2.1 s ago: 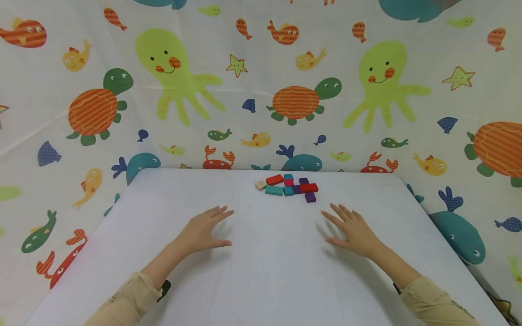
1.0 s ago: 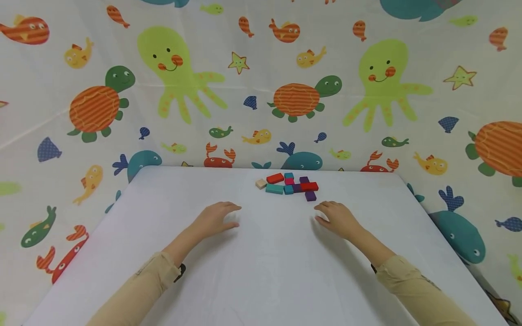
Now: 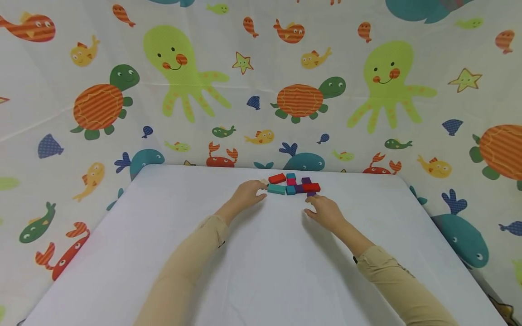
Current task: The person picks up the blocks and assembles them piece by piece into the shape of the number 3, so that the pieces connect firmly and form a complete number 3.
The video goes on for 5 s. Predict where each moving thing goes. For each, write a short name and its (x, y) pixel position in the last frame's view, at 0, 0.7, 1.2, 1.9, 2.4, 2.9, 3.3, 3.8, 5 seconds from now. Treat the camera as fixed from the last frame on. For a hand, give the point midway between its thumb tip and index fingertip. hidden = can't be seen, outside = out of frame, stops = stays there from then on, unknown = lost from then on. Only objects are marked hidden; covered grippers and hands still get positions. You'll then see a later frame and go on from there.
long teal rectangular block: (277, 189) (277, 189) (278, 190) (279, 193) (275, 197) (270, 207) (261, 220) (251, 230) (253, 235)
left hand: (262, 194) (272, 188) (273, 191) (273, 195) (269, 200) (265, 209) (257, 223) (246, 233) (248, 238)
right hand: (301, 209) (300, 208) (300, 209) (298, 207) (294, 203) (292, 197) (287, 193) stops

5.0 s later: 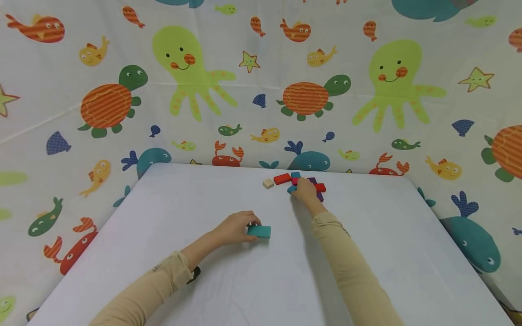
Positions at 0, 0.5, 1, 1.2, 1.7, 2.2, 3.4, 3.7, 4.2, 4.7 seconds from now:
long teal rectangular block: (259, 232) (258, 231) (259, 225) (260, 222) (259, 208) (262, 208) (260, 224) stops
small blue square block: (292, 189) (292, 190) (295, 188) (295, 185) (292, 181) (288, 180) (284, 216) (283, 217) (282, 218) (279, 222)
left hand: (255, 235) (253, 234) (254, 229) (255, 224) (254, 210) (258, 209) (256, 227) stops
right hand: (290, 190) (289, 192) (294, 191) (294, 188) (289, 182) (284, 182) (281, 220) (279, 220) (279, 221) (276, 226)

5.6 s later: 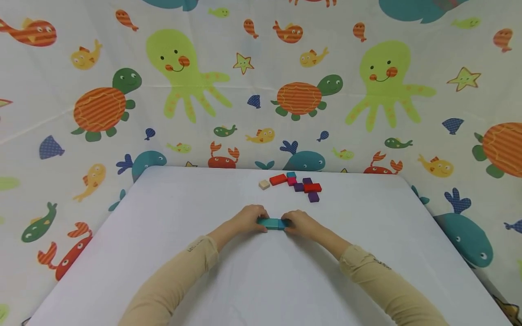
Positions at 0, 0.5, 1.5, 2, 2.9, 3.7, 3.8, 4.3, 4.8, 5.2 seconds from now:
right hand: (278, 228) (278, 227) (277, 228) (276, 228) (281, 223) (290, 215) (291, 214) (292, 217) (291, 208) (291, 195)

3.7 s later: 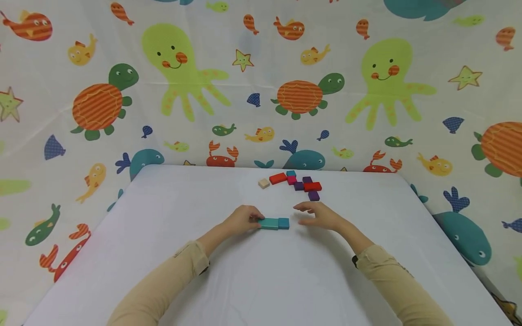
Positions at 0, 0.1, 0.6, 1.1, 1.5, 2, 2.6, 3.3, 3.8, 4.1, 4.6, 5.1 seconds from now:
right hand: (291, 216) (292, 214) (293, 217) (291, 209) (292, 194) (290, 184) (289, 180) (288, 181) (288, 181) (286, 180) (284, 181) (285, 184)

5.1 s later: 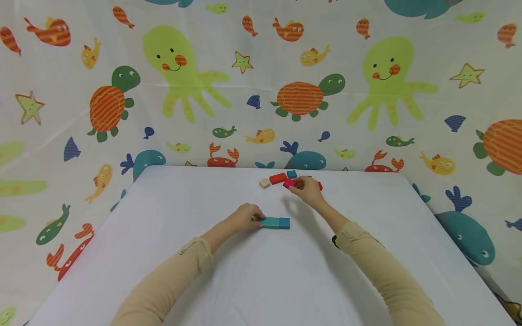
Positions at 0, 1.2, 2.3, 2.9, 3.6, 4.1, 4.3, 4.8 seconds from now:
small pink square block: (289, 183) (294, 210) (292, 213) stops
right hand: (287, 185) (292, 211) (289, 214) (287, 213) (285, 215) stops

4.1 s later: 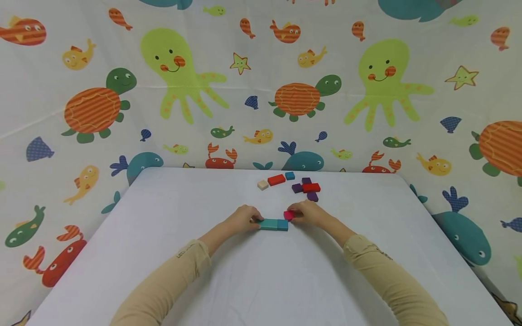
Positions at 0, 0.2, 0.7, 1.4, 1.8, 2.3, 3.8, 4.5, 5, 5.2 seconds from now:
small purple square block: (312, 197) (312, 197) (312, 197) (312, 197) (312, 197) (312, 197) (313, 200) (312, 202) (306, 215) (301, 226)
right hand: (285, 218) (285, 218) (284, 219) (292, 208) (299, 205) (309, 199) (312, 202) (310, 206) (304, 220) (299, 231)

